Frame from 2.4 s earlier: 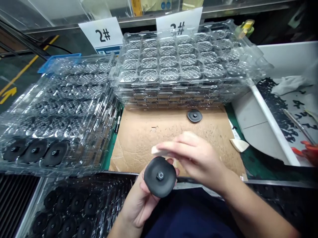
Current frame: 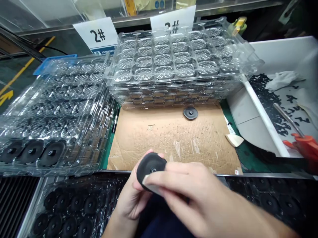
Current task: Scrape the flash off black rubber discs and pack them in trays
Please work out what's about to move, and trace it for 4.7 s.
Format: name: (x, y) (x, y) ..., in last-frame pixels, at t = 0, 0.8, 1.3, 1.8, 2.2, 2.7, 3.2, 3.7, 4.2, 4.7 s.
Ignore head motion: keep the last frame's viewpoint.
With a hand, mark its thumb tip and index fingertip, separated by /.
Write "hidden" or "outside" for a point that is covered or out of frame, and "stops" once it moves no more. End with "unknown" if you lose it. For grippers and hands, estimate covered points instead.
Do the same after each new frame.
black rubber disc: (153, 171) (153, 171) (156, 184) (150, 165) (149, 163) (150, 168) (151, 174) (148, 174) (164, 176) (163, 202)
cream wedge-shaped pad: (151, 184) (175, 162) (155, 162) (161, 145) (172, 150) (137, 173) (161, 144) (166, 152) stops
left hand: (149, 174)/(153, 153) (144, 171)/(155, 153) (150, 180)/(164, 164) (135, 174)/(148, 150) (136, 170)/(145, 148) unknown
right hand: (163, 187)/(145, 180) (177, 159)/(168, 157) (159, 171)/(146, 166) (167, 148)/(155, 145) (174, 154)/(166, 147) (153, 180)/(135, 167) (170, 148)/(156, 144) (174, 156)/(165, 151) (184, 166)/(179, 160) (174, 211)/(166, 200)

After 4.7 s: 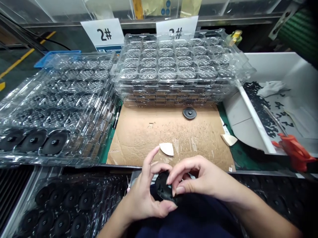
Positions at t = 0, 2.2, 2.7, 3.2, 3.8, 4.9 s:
cream wedge-shaped pad: (167, 149) (167, 149) (167, 149) (167, 149) (165, 149) (138, 153)
black rubber disc: hidden outside outside (243, 99) (143, 150) (151, 152)
right hand: (176, 194)/(168, 185) (268, 219)/(260, 210) outside unknown

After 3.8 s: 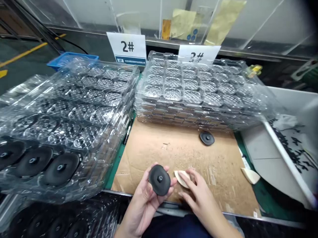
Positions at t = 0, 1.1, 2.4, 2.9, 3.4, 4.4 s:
cream wedge-shaped pad: (182, 178) (179, 207) (199, 185) (222, 234) (201, 197) (211, 213)
black rubber disc: (160, 180) (176, 191) (177, 182) (183, 193) (183, 190) (182, 184)
left hand: (152, 181)/(157, 166) (192, 222)/(185, 184) (182, 192)/(170, 165) (205, 206)/(195, 180) unknown
right hand: (184, 189)/(180, 172) (203, 228)/(187, 210) (209, 187)/(202, 178) outside/(221, 219) (238, 228)/(218, 205) (235, 213)/(221, 195)

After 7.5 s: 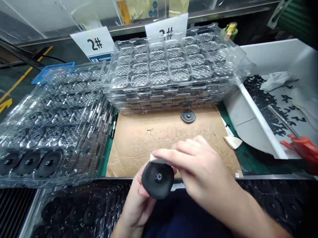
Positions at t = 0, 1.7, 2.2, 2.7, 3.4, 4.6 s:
cream wedge-shaped pad: (158, 159) (154, 159) (189, 159) (147, 180) (150, 171) (175, 162)
black rubber disc: (158, 178) (158, 181) (163, 182) (165, 168) (161, 168) (151, 174)
left hand: (151, 181)/(156, 162) (141, 191)/(155, 161) (141, 193)/(162, 161) (157, 178)/(163, 156) (151, 176)/(155, 156) (133, 177)/(153, 156)
right hand: (166, 168)/(148, 164) (172, 163)/(152, 160) (194, 165)/(186, 153) (171, 189)/(150, 182) (179, 187)/(164, 165) (180, 163)/(170, 158)

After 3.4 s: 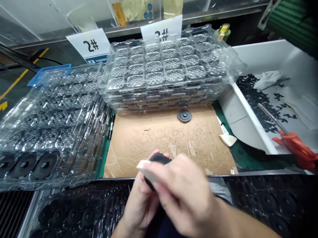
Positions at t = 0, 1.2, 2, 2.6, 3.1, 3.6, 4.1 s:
cream wedge-shaped pad: (146, 169) (173, 161) (153, 154) (153, 154) (153, 154) (156, 152) (156, 152)
black rubber disc: (158, 167) (152, 174) (134, 175) (142, 177) (137, 180) (141, 162) hidden
left hand: (148, 174)/(152, 155) (131, 176)/(150, 155) (105, 181)/(121, 152) (137, 195)/(125, 161) (119, 192)/(125, 188) (132, 165)/(137, 162) (200, 77)/(204, 76)
right hand: (173, 183)/(159, 162) (178, 162)/(168, 157) (163, 154)/(155, 149) (144, 185)/(135, 174) (149, 160)/(151, 162) (157, 126)/(163, 134) (157, 123)/(160, 130)

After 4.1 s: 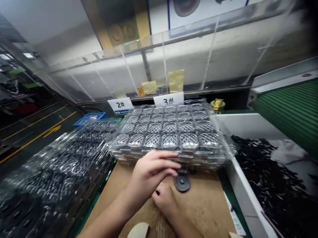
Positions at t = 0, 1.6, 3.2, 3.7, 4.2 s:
stack of clear plastic trays: (168, 134) (168, 134) (155, 132) stops
left hand: (175, 169)/(180, 167) outside (109, 142)/(108, 137) (106, 142)/(107, 137) (105, 142)/(108, 139)
right hand: (148, 187)/(152, 196) (151, 189)/(152, 184) (218, 159)/(233, 146) (215, 160)/(229, 146) (213, 160)/(228, 144)

